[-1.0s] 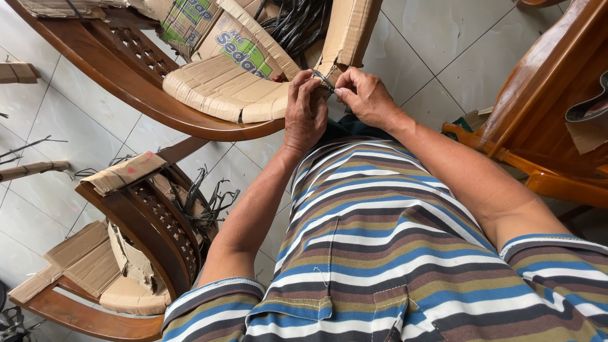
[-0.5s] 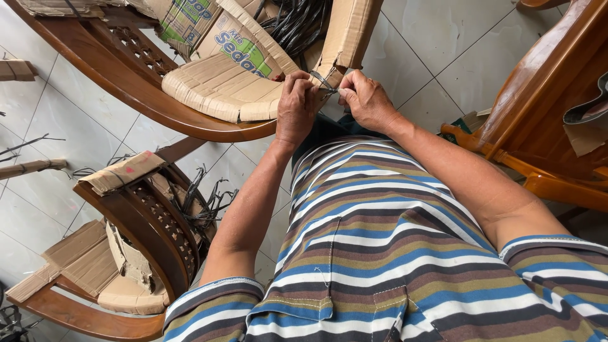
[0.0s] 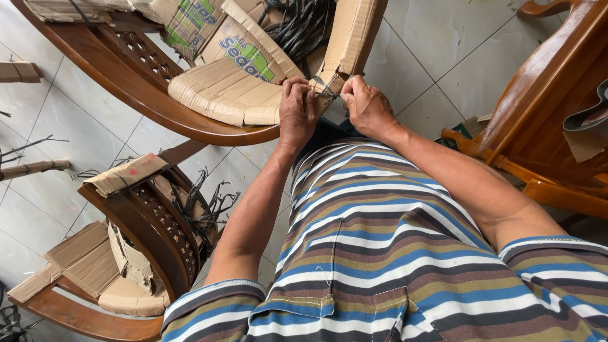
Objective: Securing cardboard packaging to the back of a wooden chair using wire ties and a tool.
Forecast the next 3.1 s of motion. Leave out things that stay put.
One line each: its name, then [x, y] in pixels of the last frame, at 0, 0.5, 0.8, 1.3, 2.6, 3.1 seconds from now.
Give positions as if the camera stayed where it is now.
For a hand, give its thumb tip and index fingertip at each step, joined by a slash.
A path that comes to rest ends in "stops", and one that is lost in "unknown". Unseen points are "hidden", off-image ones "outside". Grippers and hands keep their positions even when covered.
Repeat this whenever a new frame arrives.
curved brown cardboard strip: [317, 93] [307, 96] [308, 97] [302, 93] [288, 94] [277, 95]
short black wire tie: [326, 89] [314, 87] [320, 86] [318, 82] [315, 81] [313, 84]
left hand: [313, 89]/[310, 94] [281, 93]/[270, 88] [248, 105]/[231, 98] [215, 96]/[188, 80] [226, 125]/[219, 120] [231, 140]/[212, 129]
right hand: [343, 93]/[345, 96] [324, 107]/[316, 86] [328, 101]/[318, 74] [282, 126]/[275, 110] [285, 131]/[284, 116] [279, 146]/[273, 118]

